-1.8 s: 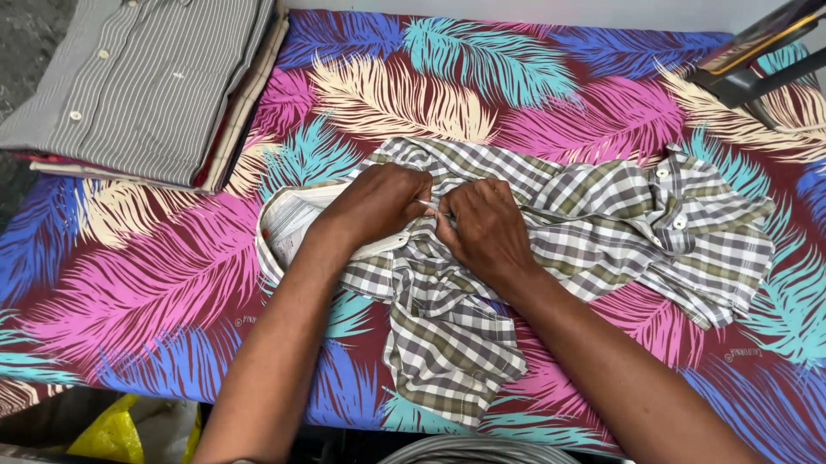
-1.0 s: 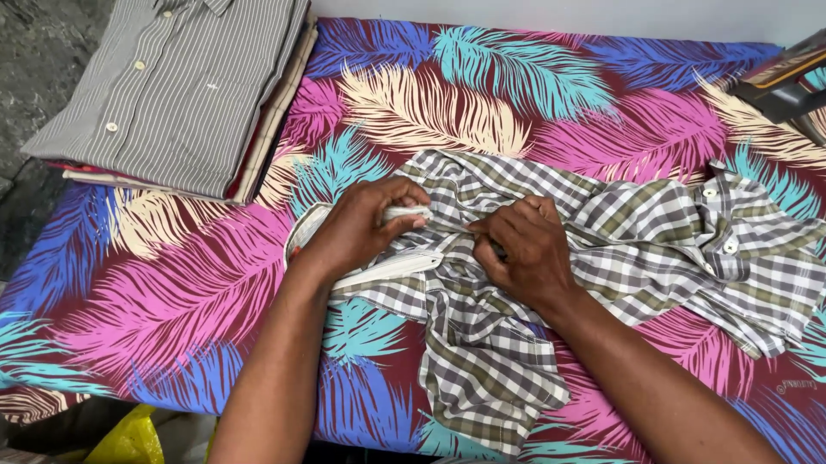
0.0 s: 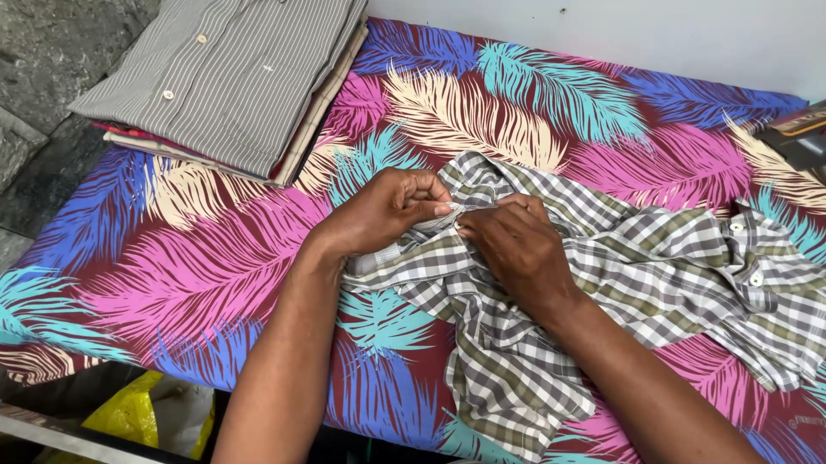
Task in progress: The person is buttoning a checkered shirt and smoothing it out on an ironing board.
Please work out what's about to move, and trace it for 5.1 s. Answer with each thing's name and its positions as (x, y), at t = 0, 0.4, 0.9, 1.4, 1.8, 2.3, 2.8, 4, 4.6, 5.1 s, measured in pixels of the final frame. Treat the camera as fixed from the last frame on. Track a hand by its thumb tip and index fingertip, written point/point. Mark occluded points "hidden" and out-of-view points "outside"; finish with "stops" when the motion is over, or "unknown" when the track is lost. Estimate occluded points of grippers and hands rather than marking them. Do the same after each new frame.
left hand: (448, 209)/(452, 211) (448, 210)/(450, 210) (452, 224)/(460, 224) (453, 242)/(456, 238) (451, 243)/(451, 237) (452, 241)/(453, 238) (456, 251)/(453, 242) (453, 256)/(439, 245) (447, 247)/(437, 245) (444, 239)/(444, 242)
right hand: (465, 226)/(463, 222) (466, 214)/(466, 220) (463, 216)/(462, 219) (457, 234)/(462, 219) (465, 237)/(472, 231) (465, 239)/(471, 237) (466, 243)/(467, 243) (459, 243)/(460, 240) stops

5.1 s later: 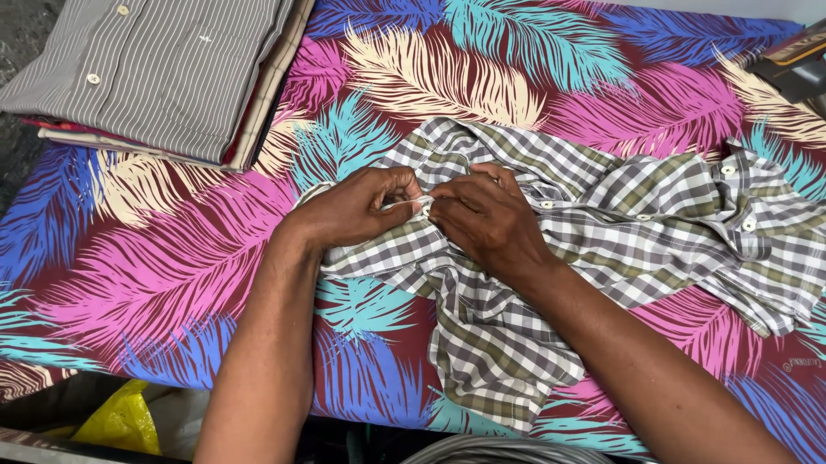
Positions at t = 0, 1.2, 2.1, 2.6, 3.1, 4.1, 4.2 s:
left hand: (414, 210)/(415, 214) (415, 206)/(416, 211) (417, 219)/(417, 218) (413, 214)/(412, 213) (427, 207)/(412, 211) (432, 198)/(432, 196) (433, 200)/(432, 198)
right hand: (433, 208)/(429, 208) (431, 212)/(422, 213) (434, 217)/(437, 211) (435, 219)/(437, 211) (438, 211)/(444, 209) (454, 195)/(440, 196) (452, 196)/(442, 197)

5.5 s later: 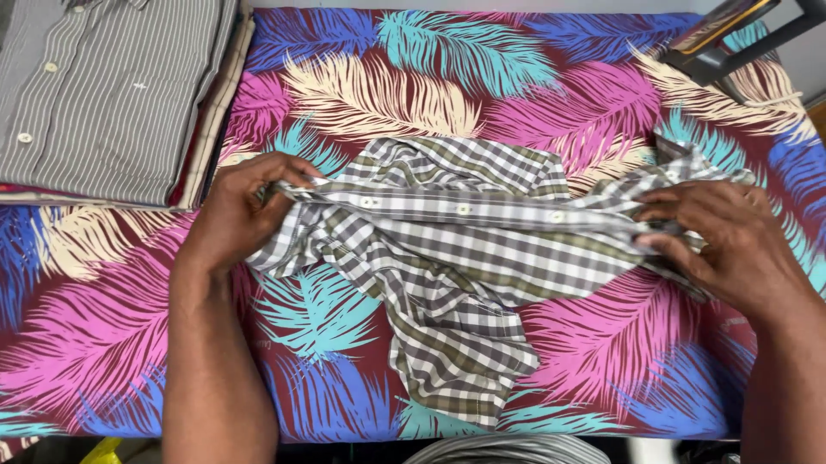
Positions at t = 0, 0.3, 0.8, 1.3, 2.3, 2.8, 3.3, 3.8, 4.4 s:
green and white checkered shirt: (465, 245) (451, 229) (460, 216) (508, 252) (512, 248) (515, 244) (515, 244) (515, 243) (500, 239)
left hand: (292, 196)/(313, 188) (233, 178)/(262, 157) (404, 251)/(427, 171) (415, 241)/(384, 231) (543, 221)/(525, 213) (551, 195)/(536, 197) (556, 200)/(536, 204) (557, 197)/(533, 201) (536, 180)/(509, 193)
right hand: (645, 249)/(642, 216) (684, 255)/(680, 252) (671, 247)/(660, 230) (809, 278)/(777, 263) (725, 173)/(742, 155) (724, 185)/(728, 133) (691, 185)/(684, 134) (694, 186)/(687, 166) (716, 174)/(710, 166)

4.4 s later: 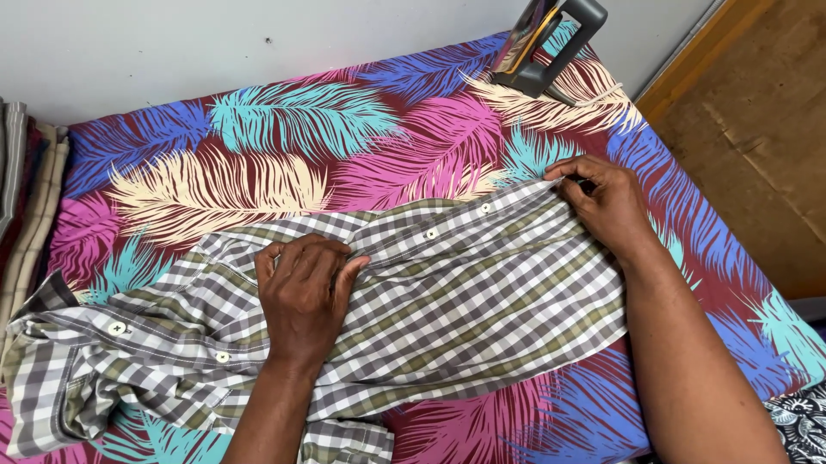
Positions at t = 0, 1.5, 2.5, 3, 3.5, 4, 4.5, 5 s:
left hand: (366, 253)/(344, 271) (374, 260)/(366, 257) (368, 254)/(361, 260) stops
right hand: (559, 184)/(550, 179) (545, 180)/(546, 178) (547, 176)/(547, 176) (527, 172)/(542, 147) (532, 176)/(530, 166) (549, 169)/(549, 168) (510, 183)/(500, 171) (494, 190)/(489, 177)

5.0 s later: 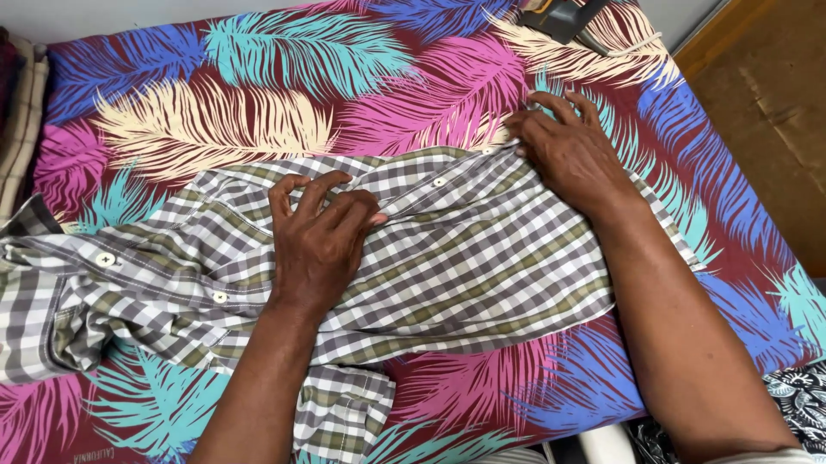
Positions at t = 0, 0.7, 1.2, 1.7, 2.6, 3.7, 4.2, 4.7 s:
green and white checkered shirt: (372, 258) (342, 290) (362, 332) (283, 118) (313, 135) (359, 202) (345, 221) (349, 229)
left hand: (388, 209)/(371, 209) outside/(293, 369) outside outside outside outside/(37, 322) outside/(26, 396) outside
right hand: (518, 149)/(512, 135) (488, 380)/(456, 331) (634, 360)/(631, 351) unknown

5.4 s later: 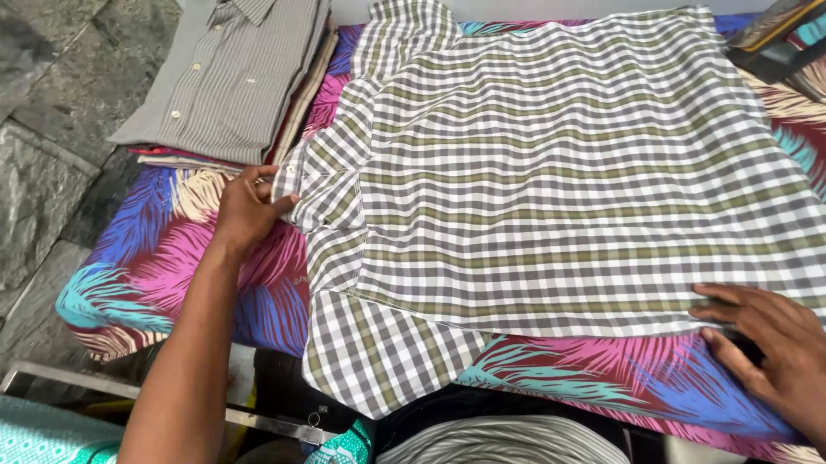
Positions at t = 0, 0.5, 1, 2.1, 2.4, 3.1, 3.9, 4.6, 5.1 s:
green and white checkered shirt: (529, 193) (518, 198) (504, 197) (529, 164) (522, 157) (539, 142) (532, 155) (523, 153) (526, 145)
left hand: (297, 197)/(280, 171) (245, 144)/(231, 140) unknown
right hand: (707, 332)/(696, 313) (702, 338)/(694, 330) (816, 334)/outside (803, 201)/(803, 192) (761, 176)/(765, 155) (760, 169)/(776, 150) (758, 171)/(762, 159) (762, 165)/(765, 156) (763, 162)/(772, 157)

